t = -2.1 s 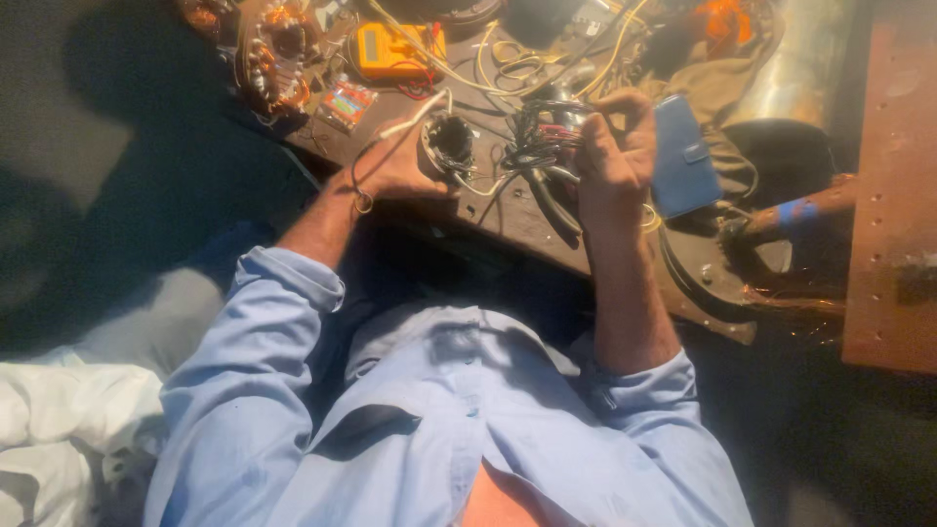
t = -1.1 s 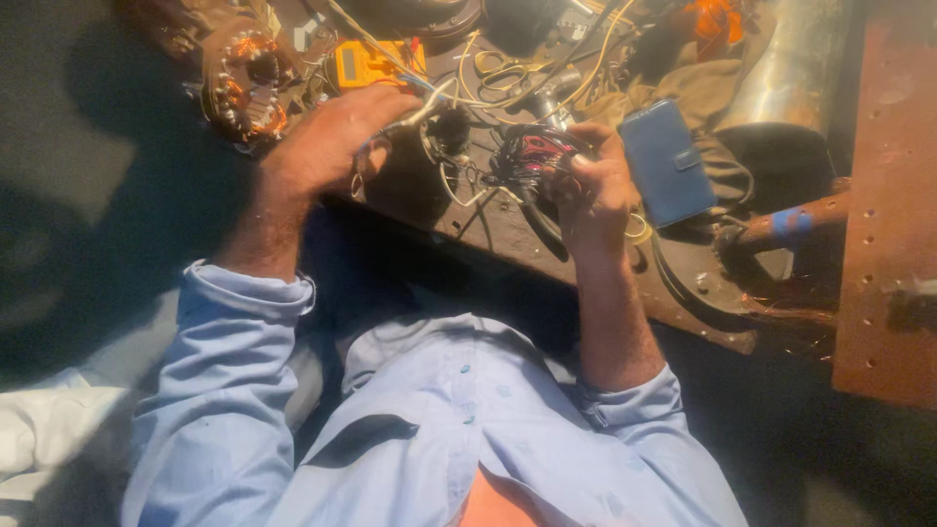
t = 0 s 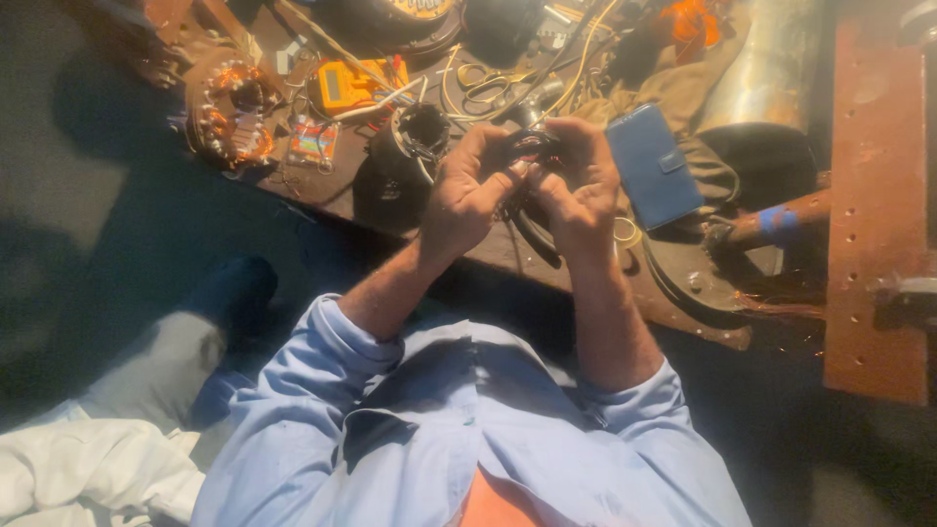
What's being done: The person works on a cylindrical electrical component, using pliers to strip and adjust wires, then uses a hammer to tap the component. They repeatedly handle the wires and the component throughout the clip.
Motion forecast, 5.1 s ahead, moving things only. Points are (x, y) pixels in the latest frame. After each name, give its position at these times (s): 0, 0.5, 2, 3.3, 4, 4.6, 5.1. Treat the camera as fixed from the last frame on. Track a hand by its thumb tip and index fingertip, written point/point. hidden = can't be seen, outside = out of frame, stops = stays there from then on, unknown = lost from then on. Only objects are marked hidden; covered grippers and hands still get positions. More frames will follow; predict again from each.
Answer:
coiled bundle of dark wire: (530, 148) (511, 155) (490, 177) (540, 146) stops
dark-handled pliers: (530, 234) (530, 234) (530, 234) (530, 234) (514, 204) (536, 238) (496, 255)
left hand: (512, 166)/(517, 141) (513, 177)/(519, 142) (486, 164)/(500, 197) (510, 172)/(532, 148) (373, 151)/(368, 132) (411, 175)/(399, 99) (428, 180)/(417, 140)
right hand: (534, 171)/(547, 127) (528, 154)/(538, 111) (487, 194)/(506, 159) (554, 180)/(543, 166) (525, 246)/(542, 234) (555, 297)/(547, 294) (503, 303)/(502, 289)

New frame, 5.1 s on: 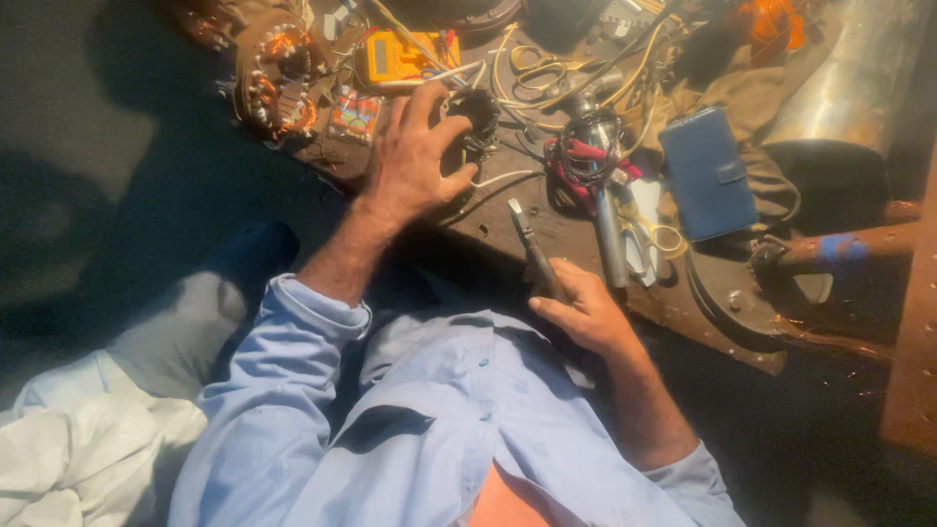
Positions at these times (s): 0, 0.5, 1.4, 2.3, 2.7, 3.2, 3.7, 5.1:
cylindrical metal motor stator: (463, 122) (480, 155) (474, 180) (446, 182) (446, 169) (429, 157) (459, 149) (450, 155)
dark-handled pliers: (534, 253) (544, 250) (499, 270) (491, 250) (484, 238) (459, 224) (486, 224) (483, 215)
left hand: (472, 168)/(467, 125) (457, 198)/(469, 158) (462, 223)/(461, 134) (468, 214)/(420, 139) (464, 198)/(423, 127) (441, 170)/(414, 125) (467, 225)/(446, 174) (451, 190)/(442, 176)
right hand: (535, 304)/(535, 288) (545, 307)/(551, 281) (499, 321)/(486, 303) (488, 303)/(471, 276) (485, 296)/(477, 285) (474, 271)/(471, 242) (486, 272)/(486, 247) (479, 268)/(485, 238)

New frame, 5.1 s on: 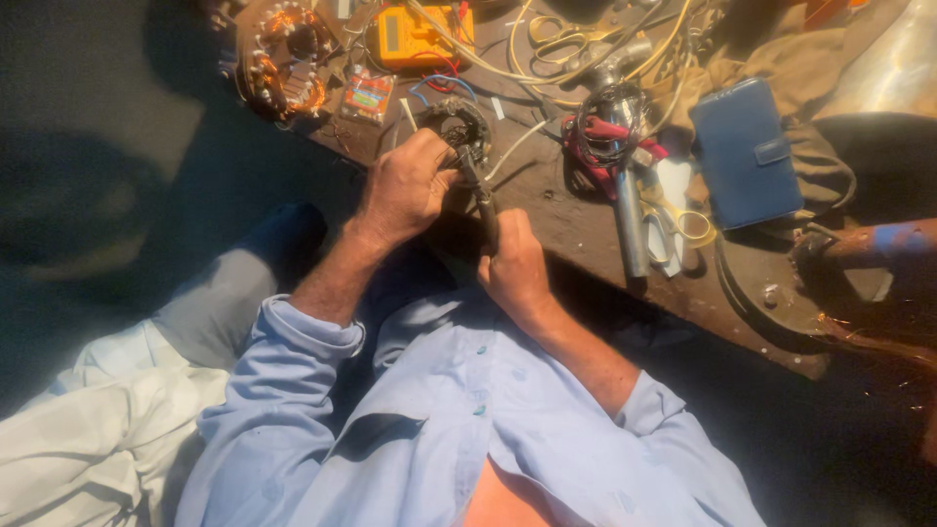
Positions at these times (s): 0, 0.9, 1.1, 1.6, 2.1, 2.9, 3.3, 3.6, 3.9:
cylindrical metal motor stator: (455, 135) (483, 145) (488, 150) (482, 143) (469, 149) (412, 153) (460, 144) (461, 147) (448, 146)
dark-handled pliers: (482, 198) (496, 231) (500, 217) (502, 223) (486, 215) (545, 196) (522, 165) hidden hidden
left hand: (457, 172)/(448, 157) (487, 185)/(475, 168) (490, 186)/(478, 170) (502, 188)/(472, 168) (470, 200)/(445, 184) (365, 162)/(391, 155) (448, 173)/(434, 193) (466, 187)/(458, 185) (461, 177)/(439, 210)
right hand: (489, 252)/(495, 221) (519, 283)/(474, 252) (521, 268)/(482, 244) (502, 262)/(495, 257) (504, 265)/(508, 239) (547, 229)/(569, 204) (499, 218)/(521, 164) (473, 200)/(458, 104) (456, 191)/(438, 115)

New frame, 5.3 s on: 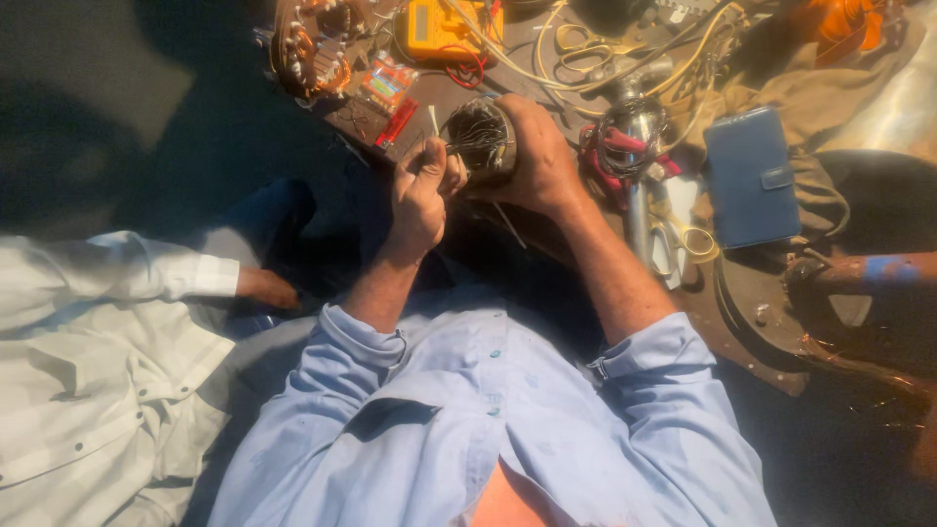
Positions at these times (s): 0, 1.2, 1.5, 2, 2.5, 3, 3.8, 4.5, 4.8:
cylindrical metal motor stator: (480, 142) (461, 146) (453, 153) (446, 132) (479, 119) stops
dark wire bundle with white lead: (460, 155) (443, 165) (434, 167) (387, 220) (445, 236) (454, 208) (475, 204) (480, 187) (471, 179)
left hand: (432, 142)/(442, 178) (412, 168)/(435, 190) (395, 166)/(417, 187) (322, 226)/(354, 245) (391, 232)/(417, 257) (396, 195)/(433, 207) (466, 233)/(476, 207) (488, 241)/(484, 203) (479, 206)/(487, 213)
right hand: (473, 189)/(495, 103) (467, 193)/(462, 102) (466, 192)/(450, 112) (481, 139)/(436, 116) (485, 232)/(468, 182) (468, 236)/(458, 218) (500, 218)/(494, 208) (495, 226)/(492, 219) (484, 229)/(480, 221)

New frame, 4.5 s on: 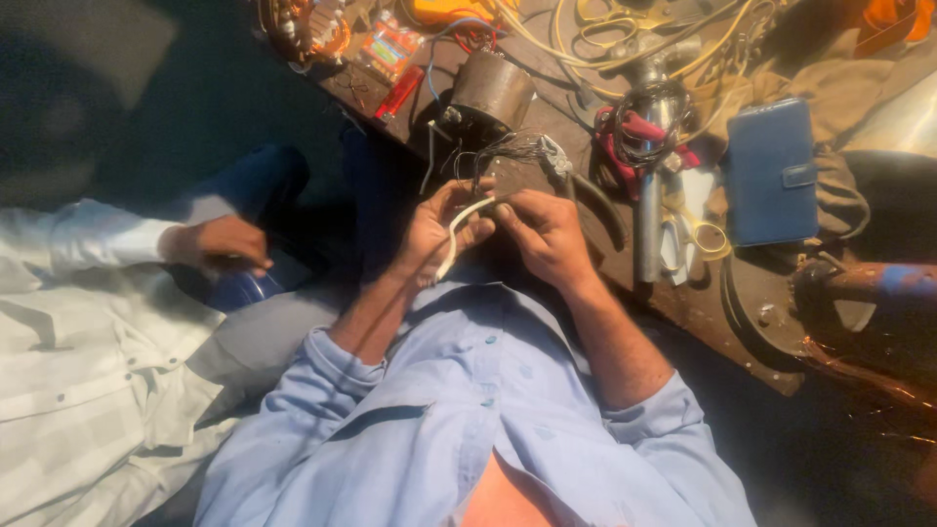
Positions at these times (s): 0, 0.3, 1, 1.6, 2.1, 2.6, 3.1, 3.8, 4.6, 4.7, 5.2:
dark wire bundle with white lead: (486, 170) (477, 162) (488, 203) (488, 209) (479, 216) (496, 240) (525, 306) (532, 242) (528, 235) (539, 242) (538, 166)
left hand: (492, 228)/(489, 187) (485, 191)/(492, 199) (478, 195)/(484, 223) (481, 221)/(487, 235) (463, 238)/(474, 250) (482, 254)/(490, 272) (506, 321)/(505, 324) (508, 250)/(499, 277) (499, 247)/(492, 271) (505, 257)/(496, 272) (501, 189)/(490, 215)
right hand: (500, 213)/(497, 204) (488, 216)/(484, 206) (504, 196)/(503, 176) (507, 220)/(501, 206) (554, 224)/(555, 216) (568, 244)/(569, 238) (542, 228)/(554, 222) (522, 231)/(509, 219) (567, 264)/(545, 259) (575, 269)/(557, 269) (529, 254)/(505, 263)

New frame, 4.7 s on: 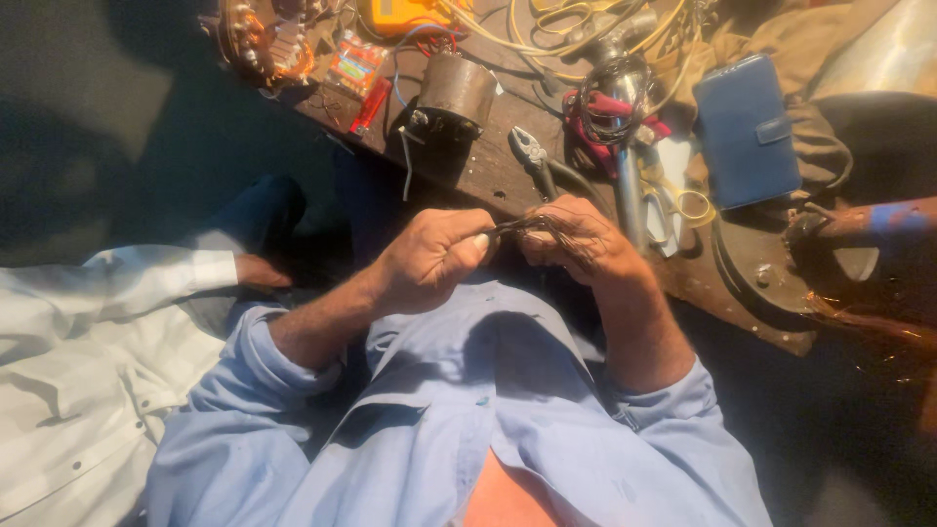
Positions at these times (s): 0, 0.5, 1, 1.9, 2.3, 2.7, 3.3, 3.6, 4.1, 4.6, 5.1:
dark wire bundle with white lead: (512, 225) (505, 154) (500, 146) (517, 265) (493, 159) (509, 243) (511, 226) (517, 228) (547, 217) (573, 225) (585, 217)
left hand: (479, 243)/(476, 261) (467, 178)/(461, 205) (466, 167)/(457, 199) (485, 277)/(478, 295) (463, 176)/(455, 184) (470, 241)/(464, 263) (474, 219)/(463, 243) (479, 224)/(464, 245) (523, 221)/(515, 241) (568, 220)/(554, 246) (569, 216)/(564, 203)
right hand: (550, 247)/(536, 251) (511, 242)/(489, 254) (475, 239)/(467, 250) (522, 173)/(514, 177) (562, 290)/(542, 287) (599, 150)/(549, 178) (571, 192)/(535, 168) (577, 171)/(544, 172) (584, 246)/(616, 217) (582, 243)/(568, 191) (600, 229)/(605, 226)

